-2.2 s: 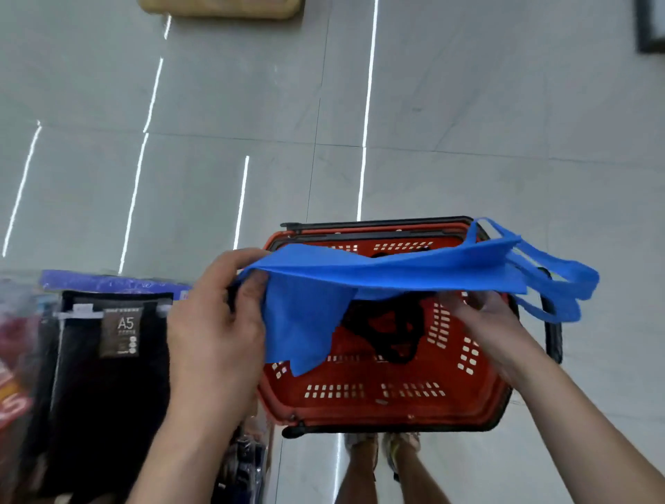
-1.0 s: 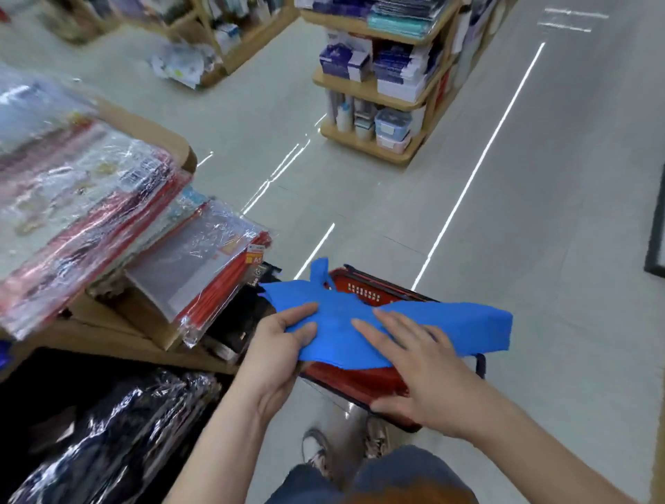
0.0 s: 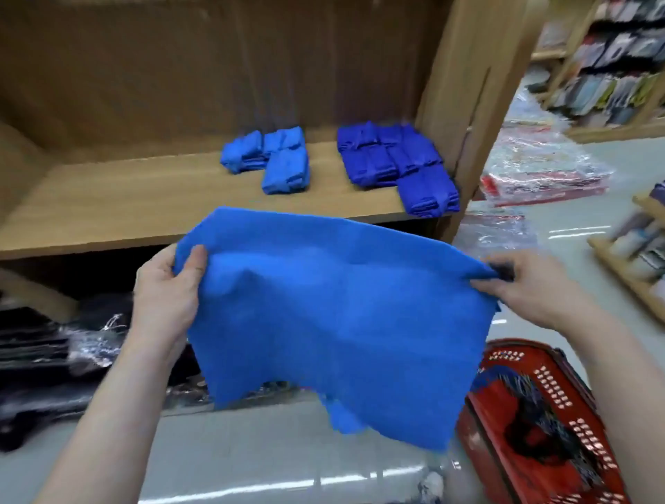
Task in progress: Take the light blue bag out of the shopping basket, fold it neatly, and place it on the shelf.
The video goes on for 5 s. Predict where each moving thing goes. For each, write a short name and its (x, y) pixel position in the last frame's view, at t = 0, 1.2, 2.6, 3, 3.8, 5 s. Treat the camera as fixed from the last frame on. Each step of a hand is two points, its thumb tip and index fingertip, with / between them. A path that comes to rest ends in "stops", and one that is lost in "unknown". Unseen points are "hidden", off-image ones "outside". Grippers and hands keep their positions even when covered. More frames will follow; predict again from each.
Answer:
light blue fabric tote bag: (341, 317) (64, 156) (94, 199) (91, 189) (107, 198) (95, 204)
left hand: (201, 246)/(213, 255) outside (5, 263)/(16, 250) (8, 243)/outside (21, 233)/(12, 226) outside/(3, 250)
right hand: (471, 285)/(465, 286) (47, 30)/(41, 21) (162, 248)/(147, 223) (184, 225)/(171, 219) (199, 211)/(206, 213) (179, 233)/(166, 221)

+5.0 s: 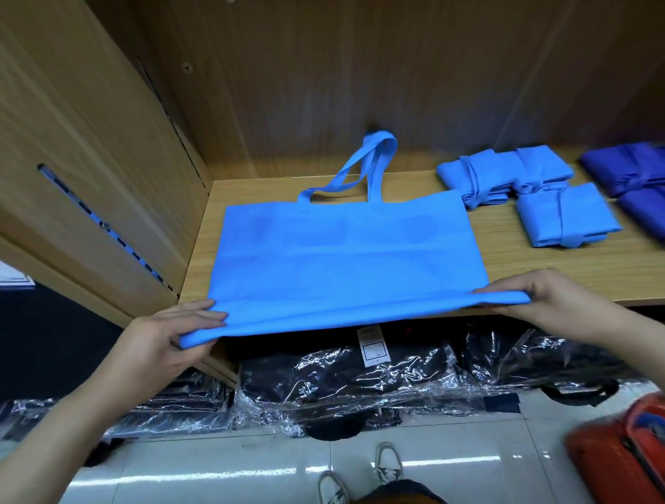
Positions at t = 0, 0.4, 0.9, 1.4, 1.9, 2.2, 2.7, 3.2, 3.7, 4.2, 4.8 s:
light blue fabric tote bag: (348, 265) (348, 272) (349, 274) (349, 276) (349, 266) (349, 262) (353, 267) (349, 236) (333, 274) (348, 264) (340, 234)
left hand: (209, 348)/(227, 326) (229, 273)/(229, 295) (237, 282)/(211, 310) (258, 361)/(252, 281) (229, 302)/(233, 291) (230, 269)/(208, 261) (257, 294)/(291, 270) (263, 347)/(294, 280) (307, 412)/(319, 323) (313, 291)/(345, 284) (263, 300)/(221, 307)
right hand: (476, 318)/(470, 305) (474, 256)/(473, 278) (469, 257)/(493, 241) (451, 328)/(441, 258) (461, 276)/(458, 266) (454, 242)/(469, 232) (443, 243)/(475, 224) (414, 156)/(419, 110) (339, 318)/(324, 277) (351, 302)/(340, 296) (364, 253)/(369, 274)

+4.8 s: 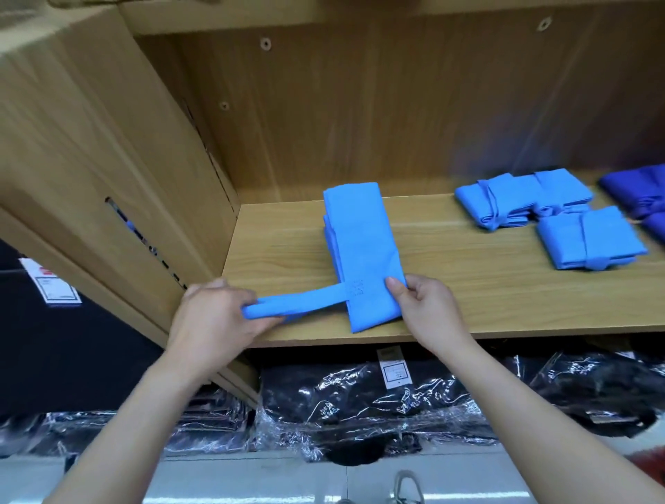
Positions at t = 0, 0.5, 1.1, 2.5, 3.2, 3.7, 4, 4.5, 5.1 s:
light blue fabric tote bag: (364, 257) (355, 260) (357, 282) (356, 302) (370, 288) (361, 302) (366, 274) (362, 277) (372, 274)
left hand: (291, 320)/(250, 326) (380, 313)/(368, 278) (364, 307)/(347, 254) (324, 248)/(332, 237) (375, 316)/(377, 326) (352, 342)/(366, 341) (370, 305)/(340, 257) (334, 276)/(346, 272) (367, 355)/(371, 289)
right hand: (388, 275)/(391, 295) (386, 277)/(392, 273) (371, 297)/(364, 278) (368, 296)/(362, 288) (375, 268)/(391, 228) (403, 335)/(354, 310) (391, 290)/(365, 283) (364, 267)/(357, 247) (383, 291)/(368, 262)

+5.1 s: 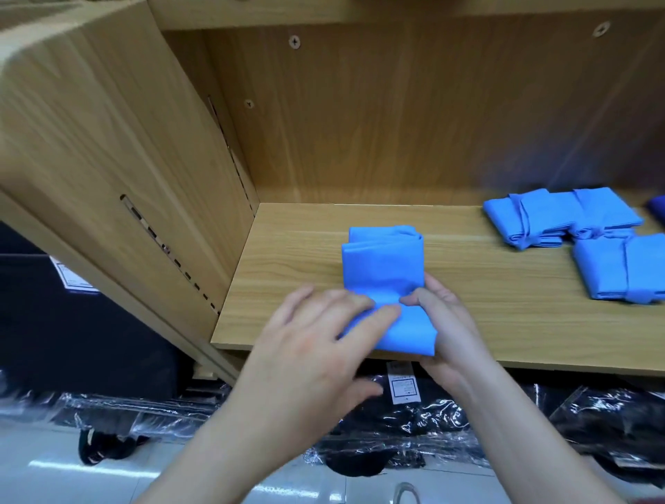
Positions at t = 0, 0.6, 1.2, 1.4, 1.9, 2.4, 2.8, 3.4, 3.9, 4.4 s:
light blue fabric tote bag: (386, 291) (370, 319) (382, 341) (382, 330) (392, 335) (382, 346) (398, 353) (397, 337) (422, 302) (425, 300)
left hand: (373, 378)/(383, 309) (360, 321)/(348, 289) (363, 319)/(371, 272) (391, 326)/(385, 266) (391, 333)/(408, 286) (383, 322)/(395, 304) (402, 339)/(381, 276) (397, 352)/(391, 282) (322, 351)/(325, 342) (332, 360)/(316, 357)
right hand: (396, 308)/(382, 277) (394, 311)/(383, 277) (366, 291)/(367, 281) (387, 287)/(388, 279) (418, 275)/(403, 289) (386, 305)/(368, 293) (380, 345)/(387, 323) (389, 347)/(410, 318) (416, 315)/(434, 291) (422, 294)/(423, 282)

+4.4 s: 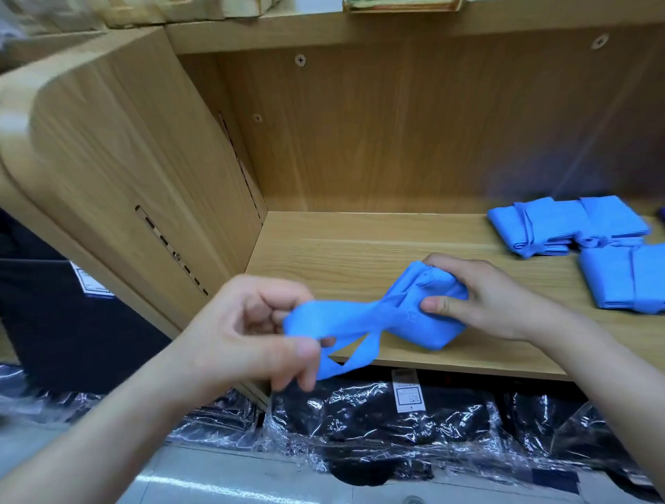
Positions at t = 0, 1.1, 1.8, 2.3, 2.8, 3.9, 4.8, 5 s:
light blue fabric tote bag: (421, 307) (394, 358) (418, 369) (484, 377) (469, 366) (409, 309) (421, 288) (420, 296)
left hand: (325, 360)/(312, 358) (329, 293)/(349, 250) (330, 307)/(377, 278) (361, 375)/(338, 361) (328, 369)/(349, 369) (388, 328)/(391, 297) (395, 346)/(400, 306) (390, 369)/(415, 325)
right hand: (421, 301)/(423, 289) (369, 349)/(343, 336) (378, 310)/(398, 345) (418, 339)/(425, 358) (430, 340)/(413, 342) (402, 297)/(420, 274) (425, 270)/(447, 264) (423, 280)/(449, 274)

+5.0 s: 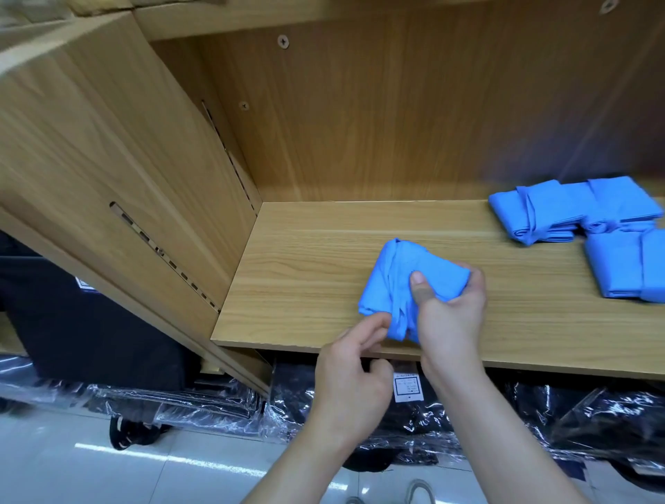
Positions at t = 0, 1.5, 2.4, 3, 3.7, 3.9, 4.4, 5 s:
light blue fabric tote bag: (410, 289) (413, 293) (409, 290) (427, 289) (506, 281) (524, 282) (533, 271) (568, 267)
left hand: (378, 364)/(403, 319) (391, 341)/(414, 306) (397, 282)/(393, 298) (427, 283)/(423, 244) (510, 284)/(494, 277) (527, 287)/(515, 280) (508, 258)/(508, 239) (539, 247)/(550, 226)
right hand: (415, 272)/(441, 265) (419, 285)/(428, 269) (439, 255)/(446, 251) (446, 268)/(437, 251) (545, 250)/(537, 254) (563, 244)/(556, 251) (569, 263)/(573, 231) (622, 285)/(626, 253)

